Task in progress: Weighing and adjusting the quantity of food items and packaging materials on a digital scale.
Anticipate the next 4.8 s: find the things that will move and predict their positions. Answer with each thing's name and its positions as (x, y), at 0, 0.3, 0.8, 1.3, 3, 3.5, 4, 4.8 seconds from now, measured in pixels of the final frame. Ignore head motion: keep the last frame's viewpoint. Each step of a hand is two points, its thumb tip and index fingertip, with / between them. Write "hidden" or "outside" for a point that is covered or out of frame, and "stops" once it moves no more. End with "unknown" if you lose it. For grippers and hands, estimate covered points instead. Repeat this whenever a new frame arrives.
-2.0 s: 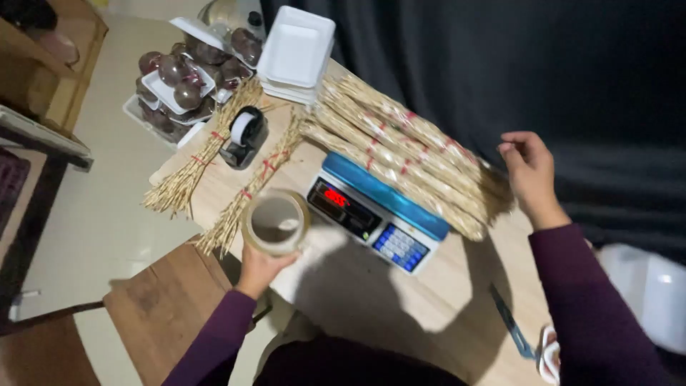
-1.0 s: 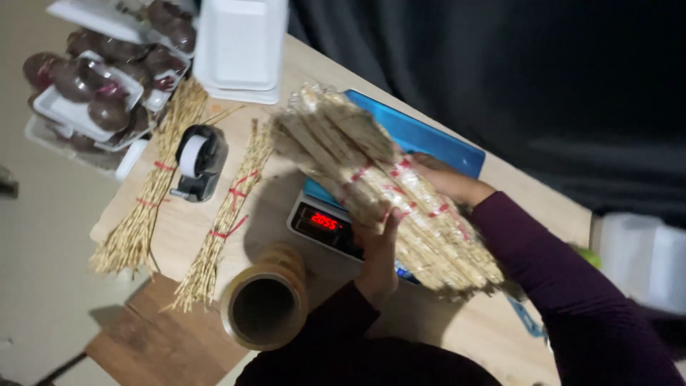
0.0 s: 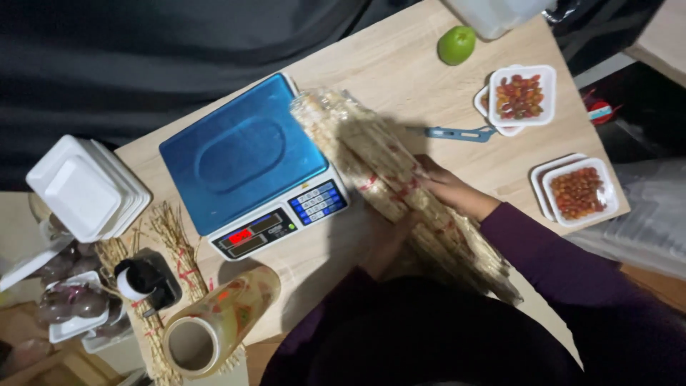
bunch of wrapped straw bundles: (402, 193) (434, 132) (408, 115) (424, 124) (422, 141) stops
roll of cling film: (220, 322) (220, 322) (220, 322) (220, 322) (203, 345) (188, 334) (177, 337) (177, 337)
foam tray with fewer cherry tomatoes: (522, 95) (522, 95) (522, 95) (522, 95) (521, 81) (467, 124) (397, 194) (382, 219)
left hand: (426, 215)/(395, 189) (454, 139)/(426, 123) (411, 112)/(360, 123) (438, 164)/(390, 138) (264, 299)/(224, 354) (240, 300)/(204, 334) (315, 282)/(297, 283) (381, 252)/(368, 242)
right hand: (406, 170)/(404, 150) (452, 116)/(448, 112) (425, 106)/(433, 95) (454, 149)/(470, 112) (553, 119)/(543, 104) (479, 140)/(465, 114) (428, 189)/(426, 181) (562, 119)/(567, 113)

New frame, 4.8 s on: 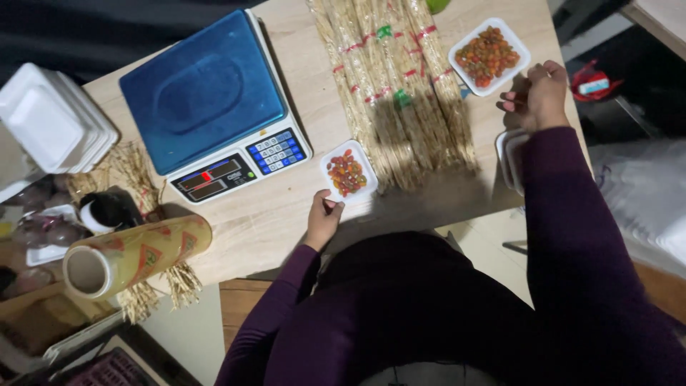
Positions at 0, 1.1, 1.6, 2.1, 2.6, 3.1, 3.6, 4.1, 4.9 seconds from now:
foam tray full of cherry tomatoes: (488, 57) (332, 156) (322, 139) (312, 123) (304, 106) (308, 64) (353, 51) (288, 105) (261, 130)
blue utility knife: hidden hidden hidden (483, 69) (389, 30) (301, 62) (324, 96) (268, 110) (244, 135)
left hand: (341, 203)/(330, 193) (300, 171)/(310, 146) unknown
right hand: (532, 73)/(538, 68) (440, 121)/(442, 115) unknown

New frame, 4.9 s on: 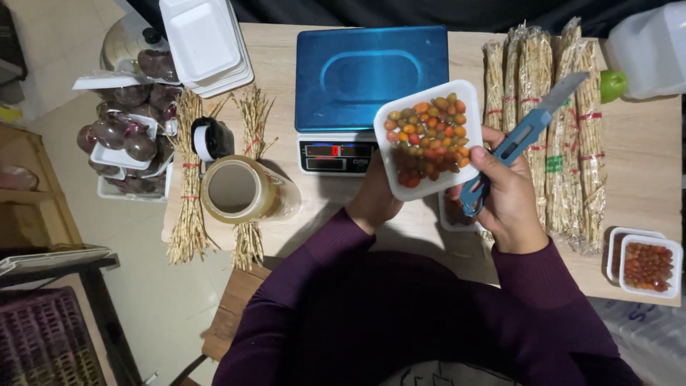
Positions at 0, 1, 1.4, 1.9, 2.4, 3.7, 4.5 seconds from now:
foam tray full of cherry tomatoes: (430, 139) (521, 114) (521, 116) (518, 117) (461, 125) (380, 74) (380, 74)
blue utility knife: (522, 139) (642, 152) (645, 155) (647, 154) (570, 133) (482, 78) (491, 107)
left hand: (378, 134)/(403, 132) (412, 89)/(414, 95) (412, 93)/(414, 97) (412, 95)/(414, 100) (423, 105)/(433, 113) (362, 200)/(363, 203) (368, 203)/(365, 207)
right hand: (475, 149)/(471, 130) (568, 142)/(571, 114) (568, 145)/(574, 115) (568, 144)/(572, 119) (519, 139)/(516, 125) (469, 87)/(464, 80) (480, 116)/(481, 107)

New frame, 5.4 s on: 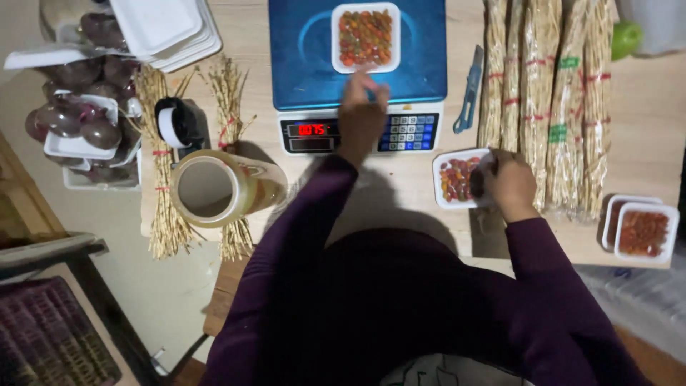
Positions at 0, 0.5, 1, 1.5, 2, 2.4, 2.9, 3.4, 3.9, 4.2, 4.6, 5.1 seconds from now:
foam tray with fewer cherry tomatoes: (464, 178) (449, 187) (432, 186) (429, 210) (432, 213) (435, 221) (432, 221) (418, 226) (430, 232) (426, 227) (415, 191) (450, 166)
piece of clear plastic wrap: hidden hidden hidden hidden hidden (468, 193) (465, 181) (455, 191) (417, 175) (419, 174) (410, 184) (416, 191)
left hand: (385, 91)/(375, 84) (420, 161)/(422, 161) (417, 149)/(421, 169) (435, 182)/(421, 164) (440, 198)/(432, 176) (438, 210)/(438, 181) (434, 213)/(436, 177) (416, 215)/(424, 189) (437, 225)/(439, 208) (423, 226)/(436, 207) (401, 172)/(413, 162) (418, 140)/(421, 125)
right hand: (487, 164)/(493, 154) (481, 170)/(485, 164) (464, 175)/(450, 170) (441, 189)/(425, 182) (453, 169)/(450, 170) (469, 172)/(458, 166) (475, 166)/(475, 170) (478, 202)/(467, 197) (423, 175)/(429, 170) (438, 175)/(444, 164) (457, 154)/(434, 161) (504, 129)/(480, 139)

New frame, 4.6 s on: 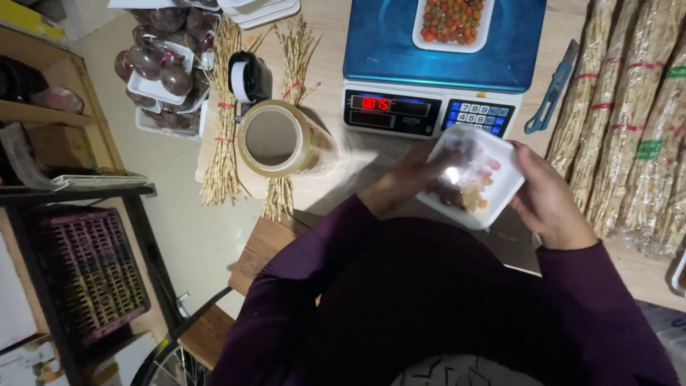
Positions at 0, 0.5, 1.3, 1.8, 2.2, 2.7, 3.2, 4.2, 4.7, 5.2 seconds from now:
foam tray with fewer cherry tomatoes: (469, 177) (520, 153) (526, 142) (558, 145) (533, 162) (500, 181) (477, 199) (486, 202) (472, 202) (467, 204)
piece of clear plastic wrap: (463, 172) (469, 178) (478, 188) (490, 176) (470, 181) (483, 171) (460, 183) (467, 181) (481, 177) (479, 201)
left hand: (458, 154)/(470, 149) (481, 127)/(487, 112) (490, 149)/(513, 142) (489, 138)/(528, 138) (474, 157)/(496, 161) (462, 165)/(458, 157) (450, 174)/(440, 191) (473, 159)/(470, 158) (472, 168)/(471, 147) (461, 178)/(477, 182)
right hand: (522, 147)/(494, 152) (586, 123)/(553, 133) (587, 133)/(559, 139) (602, 136)/(577, 158) (587, 152)/(569, 174) (541, 171)/(524, 184) (508, 194)/(497, 189) (501, 169)/(492, 175) (513, 161)/(511, 165) (489, 232)/(482, 223)

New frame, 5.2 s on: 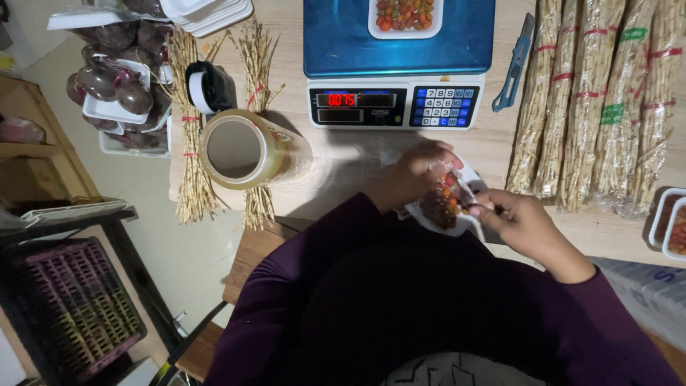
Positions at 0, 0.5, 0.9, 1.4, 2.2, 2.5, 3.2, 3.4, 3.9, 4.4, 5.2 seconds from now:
foam tray with fewer cherry tomatoes: (446, 196) (457, 194) (493, 172) (502, 175) (494, 169) (537, 161) stops
foam tray full of cherry tomatoes: (405, 13) (405, 13) (405, 13) (405, 13) outside (471, 87) (449, 166) (455, 175) (460, 181) (444, 176) (436, 203)
piece of clear plastic wrap: (459, 190) (469, 206) (483, 189) (445, 159) (445, 159) (445, 159) (445, 159) (445, 159) (445, 159) hidden hidden
left hand: (441, 166)/(457, 168) (450, 161)/(457, 160) (426, 178)/(437, 180) (376, 181)/(379, 137) (397, 18)/(381, 5) (445, 91)/(444, 84) (438, 130)/(433, 131) (450, 136)/(451, 145) (457, 140)/(454, 149) (417, 101)/(433, 89) (443, 142)/(444, 127)
right hand: (474, 217)/(467, 208) (493, 180)/(484, 165) (514, 171)/(509, 160) (517, 179)/(511, 169) (490, 198)/(497, 178) (548, 145)/(522, 129) (464, 165)/(459, 150) (470, 155)/(471, 151) (525, 122)/(522, 119) (473, 161)/(457, 153) (438, 133)/(426, 135)

